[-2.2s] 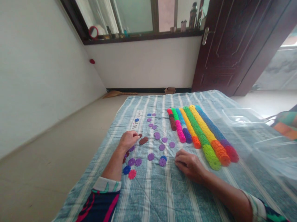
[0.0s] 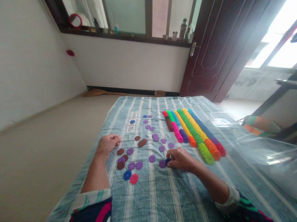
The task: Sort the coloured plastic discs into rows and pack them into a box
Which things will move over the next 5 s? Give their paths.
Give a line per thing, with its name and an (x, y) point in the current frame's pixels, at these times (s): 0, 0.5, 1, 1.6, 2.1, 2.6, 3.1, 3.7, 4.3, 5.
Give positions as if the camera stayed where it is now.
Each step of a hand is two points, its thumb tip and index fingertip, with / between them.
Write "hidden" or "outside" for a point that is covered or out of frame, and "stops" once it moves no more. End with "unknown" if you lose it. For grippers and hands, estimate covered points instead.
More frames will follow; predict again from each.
blue plastic disc: (168, 162) (184, 144) (187, 140) (188, 141) (186, 141) hidden hidden hidden hidden hidden
blue plastic disc: (145, 117) (145, 117) (145, 117) (145, 117) (145, 117) (145, 117) (140, 119) (134, 122) hidden hidden
right hand: (169, 165)/(167, 162) (187, 143)/(185, 145) (189, 139)/(188, 140) (188, 142)/(187, 139) (188, 141)/(188, 139) (163, 129)/(163, 130) (142, 120)/(143, 117) (134, 123)/(135, 120) unknown

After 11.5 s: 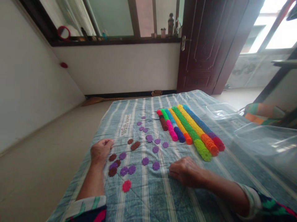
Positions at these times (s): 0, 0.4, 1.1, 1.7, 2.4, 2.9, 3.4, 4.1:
brown plastic disc: (130, 141) (130, 141) (130, 142) (130, 142) (135, 146) (136, 145) (159, 133) (166, 128)
brown plastic disc: (137, 145) (137, 145) (137, 145) (137, 145) (137, 147) (137, 146) (159, 133) (165, 128)
left hand: (112, 141)/(112, 141) (116, 141)/(116, 142) (130, 143)/(129, 145) (131, 144)/(131, 143) (135, 151)/(134, 150) (135, 150)/(131, 150) (158, 134)/(160, 135) (164, 130)/(166, 129)
right hand: (172, 173)/(178, 177) (171, 170)/(172, 176) (172, 169)/(172, 174) (172, 170)/(172, 174) (172, 170)/(172, 175) (172, 171)/(171, 175) (170, 168)/(169, 172) (169, 168)/(167, 170)

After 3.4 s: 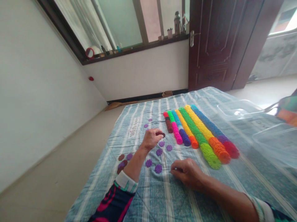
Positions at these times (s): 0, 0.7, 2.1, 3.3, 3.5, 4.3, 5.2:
brown plastic disc: (163, 135) (171, 130) hidden hidden hidden hidden hidden
brown plastic disc: (163, 135) (171, 130) hidden hidden hidden hidden hidden
brown plastic disc: (141, 149) (141, 149) (142, 149) (143, 146) (147, 144) (170, 130) (170, 130)
left hand: (162, 136)/(164, 137) (169, 131)/(172, 131) (143, 147)/(143, 147) (142, 148)/(142, 147) (146, 145)/(145, 144) (169, 133)/(170, 133) (169, 134)/(168, 134)

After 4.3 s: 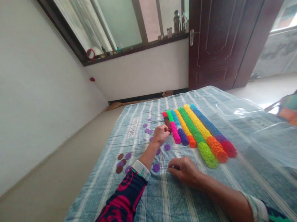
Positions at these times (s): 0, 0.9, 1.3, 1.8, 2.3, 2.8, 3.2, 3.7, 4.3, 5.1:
brown plastic disc: hidden hidden hidden hidden hidden (151, 141) (151, 141) (165, 134) (170, 132) hidden
left hand: (167, 133)/(168, 133) (167, 133)/(167, 133) (168, 133)/(168, 132) (158, 130)/(159, 131) (151, 143)/(151, 141) (150, 142)/(149, 143) (152, 141)/(150, 141) (163, 135)/(165, 136) (168, 132)/(169, 131) (123, 159)/(122, 162)
right hand: (170, 170)/(168, 172) (170, 170)/(168, 172) (170, 170)/(168, 172) (170, 171)/(168, 173) (170, 171)/(170, 174) (171, 171)/(170, 174) (171, 171)/(170, 174) (171, 171)/(169, 174) (170, 171)/(168, 173) (172, 173)/(173, 177)

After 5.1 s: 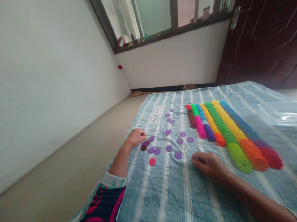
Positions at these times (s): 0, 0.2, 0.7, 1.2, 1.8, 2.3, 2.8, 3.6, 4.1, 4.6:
pink plastic disc: (152, 162) (152, 162) (152, 162) (152, 162) (152, 162) (157, 165) (203, 134) hidden hidden hidden
brown plastic disc: (145, 137) (145, 138) (146, 138) (146, 139) (147, 143) stops
left hand: (146, 138)/(145, 140) (145, 141)/(143, 142) (146, 140)/(145, 139) (146, 140)/(145, 139) (149, 144)/(148, 144) (150, 142)/(145, 140) (150, 141)/(146, 140) (149, 141)/(146, 140) (149, 145)/(147, 143) (150, 144)/(147, 144)
right hand: (193, 160)/(192, 164) (193, 161)/(193, 165) (193, 162)/(193, 166) (193, 161)/(194, 165) (152, 163)/(156, 163) (157, 164)/(157, 163) (206, 132)/(204, 136) (192, 145)/(192, 149) (189, 151)/(189, 154) (189, 150)/(188, 153)

